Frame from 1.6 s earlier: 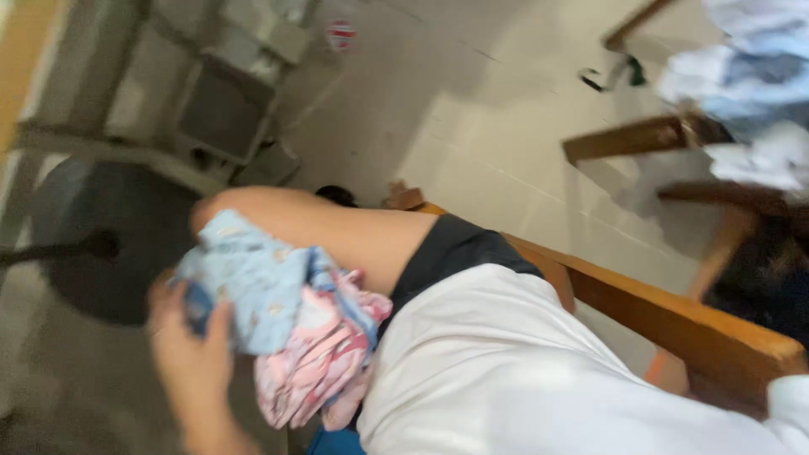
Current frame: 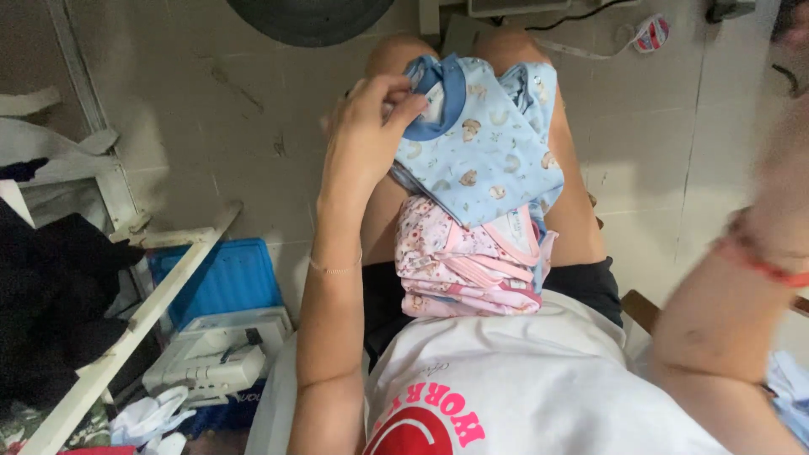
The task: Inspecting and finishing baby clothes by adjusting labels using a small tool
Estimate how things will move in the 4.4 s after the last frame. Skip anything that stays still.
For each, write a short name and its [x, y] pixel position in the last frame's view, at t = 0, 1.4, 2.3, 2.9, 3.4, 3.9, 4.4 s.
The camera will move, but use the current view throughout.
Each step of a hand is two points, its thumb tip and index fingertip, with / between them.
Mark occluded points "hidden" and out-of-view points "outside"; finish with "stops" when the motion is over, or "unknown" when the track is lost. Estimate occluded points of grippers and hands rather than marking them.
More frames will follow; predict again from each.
light blue printed baby shirt with round collar: [478, 145] [544, 251] [547, 258] [561, 254] [546, 251] [555, 259] [567, 256]
green-handled seam ripper: hidden [605, 310] [632, 252] [650, 225] [631, 202] [642, 203] [648, 224]
left hand: [419, 98]/[412, 91] [502, 249]/[483, 210] [576, 221]/[570, 183] [604, 193]/[602, 202] [553, 205]/[566, 177] [593, 222]/[580, 223] [595, 213]/[585, 218]

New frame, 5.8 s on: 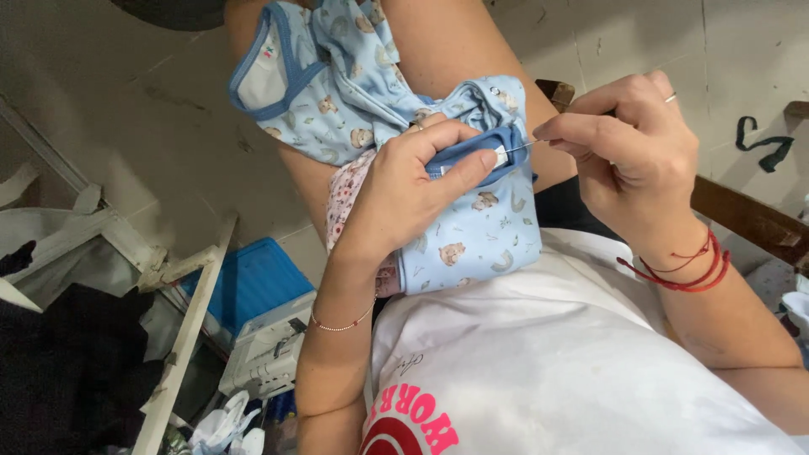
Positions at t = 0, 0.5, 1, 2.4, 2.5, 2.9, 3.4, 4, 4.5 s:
right hand: [592, 115]/[544, 133] [604, 110]/[545, 132] [577, 116]/[537, 133] [605, 118]/[543, 134] [603, 115]/[542, 134] [570, 121]/[533, 136] [601, 105]/[541, 127] [611, 114]/[539, 128] [596, 115]/[540, 127]

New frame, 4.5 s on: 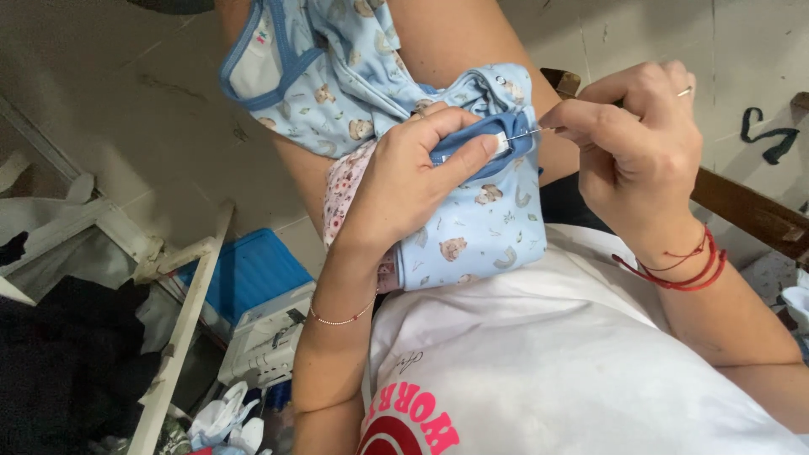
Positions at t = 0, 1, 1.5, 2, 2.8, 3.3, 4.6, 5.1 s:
green-handled seam ripper: [556, 126] [538, 172] [575, 108] [577, 108] [575, 108] [573, 109] [537, 119] [563, 115]
left hand: [493, 139]/[489, 145] [480, 135]/[475, 137] [484, 133]/[482, 136] [484, 135]/[484, 138] [486, 136]/[484, 138] [486, 136]/[484, 139] [476, 137]/[480, 139] [483, 138]/[477, 132]
right hand: [608, 108]/[549, 120] [544, 146]/[534, 161] [623, 98]/[543, 120] [624, 111]/[536, 123] [618, 105]/[539, 119] [606, 99]/[540, 115] [490, 143]/[498, 115] [516, 127]/[515, 135]

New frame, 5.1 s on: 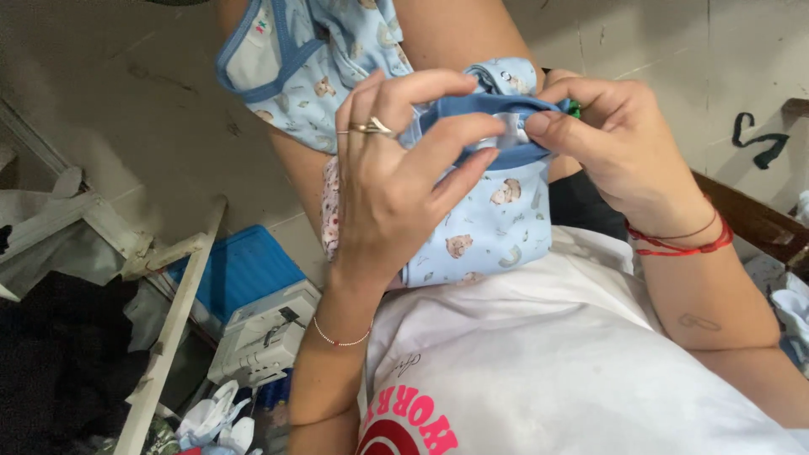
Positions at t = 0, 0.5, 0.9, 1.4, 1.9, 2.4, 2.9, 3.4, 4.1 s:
green-handled seam ripper: [574, 110] [611, 64] [592, 117] [594, 114] [581, 141] [585, 112] [603, 110] [596, 121] [596, 127]
left hand: [495, 131]/[490, 124] [512, 134]/[504, 132] [511, 124]/[494, 146] [509, 120]/[488, 150] [507, 125]/[500, 134] [505, 120]/[486, 144] [502, 123]/[502, 132] [522, 110]/[537, 117] [516, 117]/[523, 127]
right hand: [526, 122]/[525, 130] [612, 99]/[587, 66] [609, 95]/[554, 122] [606, 94]/[551, 123] [551, 139]/[548, 166] [605, 84]/[553, 117] [552, 132]/[555, 88] [542, 150]/[534, 128] [548, 144]/[540, 139]

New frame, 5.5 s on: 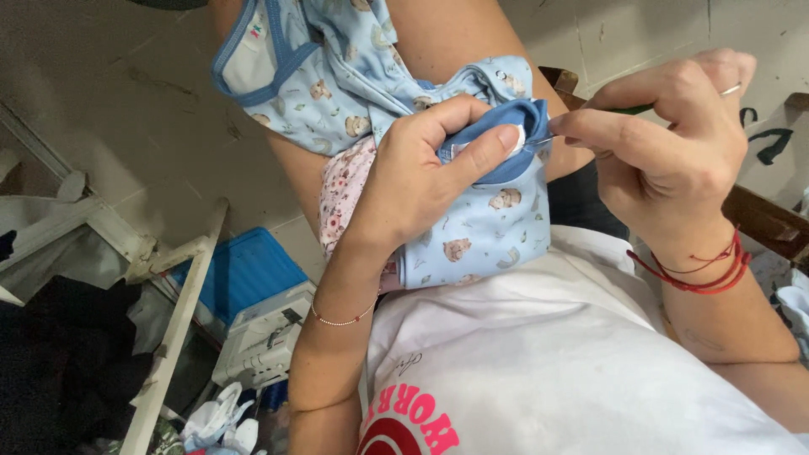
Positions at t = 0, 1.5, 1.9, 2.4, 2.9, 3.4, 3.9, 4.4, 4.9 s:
green-handled seam ripper: [594, 120] [589, 115] [599, 108] [583, 112] [583, 132] [583, 140] [591, 126] [597, 119] [579, 132]
left hand: [512, 132]/[502, 150] [513, 137]/[509, 145] [512, 141]/[501, 145] [515, 145]/[507, 141] [499, 132]/[506, 114] [518, 142]/[498, 136] [483, 144]/[494, 158] [484, 142]/[486, 158] [513, 144]/[506, 151]
right hand: [626, 94]/[555, 125] [597, 90]/[559, 120] [620, 90]/[559, 116] [574, 111]/[561, 109] [524, 143]/[530, 140] [531, 147]/[524, 148] [530, 131]/[535, 136] [541, 119]/[545, 130] [526, 153]/[536, 141]

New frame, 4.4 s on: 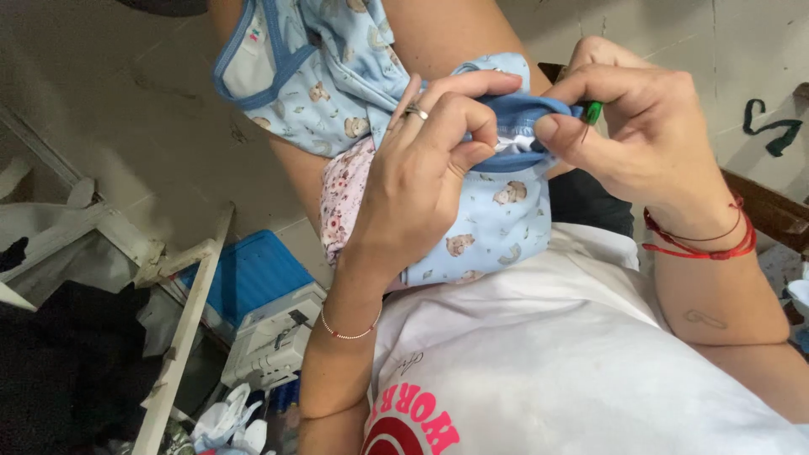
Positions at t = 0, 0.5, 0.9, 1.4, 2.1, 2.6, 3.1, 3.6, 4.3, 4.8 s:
green-handled seam ripper: [592, 114] [574, 127] [572, 136] [599, 113] [597, 112] [596, 112] [597, 113] [572, 127] [582, 118] [569, 131]
left hand: [478, 139]/[480, 155] [506, 141]/[501, 148] [499, 139]/[493, 147] [507, 127]/[494, 118] [507, 125]/[489, 119] [509, 125]/[491, 120] [508, 127]/[491, 123] [511, 135]/[492, 125] [498, 126]/[496, 126] [500, 157]/[500, 149]
right hand: [536, 115]/[540, 126] [522, 149]/[531, 137] [515, 156]/[522, 148] [604, 84]/[554, 129] [597, 83]/[546, 131] [598, 86]/[545, 130] [609, 84]/[547, 134] [552, 105]/[539, 144] [537, 167]/[541, 117] [513, 150]/[516, 135]

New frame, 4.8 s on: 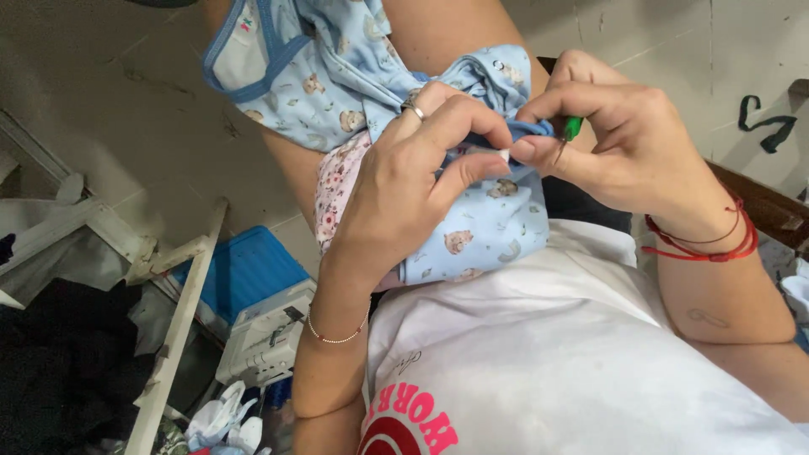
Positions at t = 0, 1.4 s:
green-handled seam ripper: [571, 129] [630, 69]
left hand: [501, 155]/[502, 147] [458, 142]/[455, 112]
right hand: [514, 148]/[516, 132] [614, 85]/[607, 52]

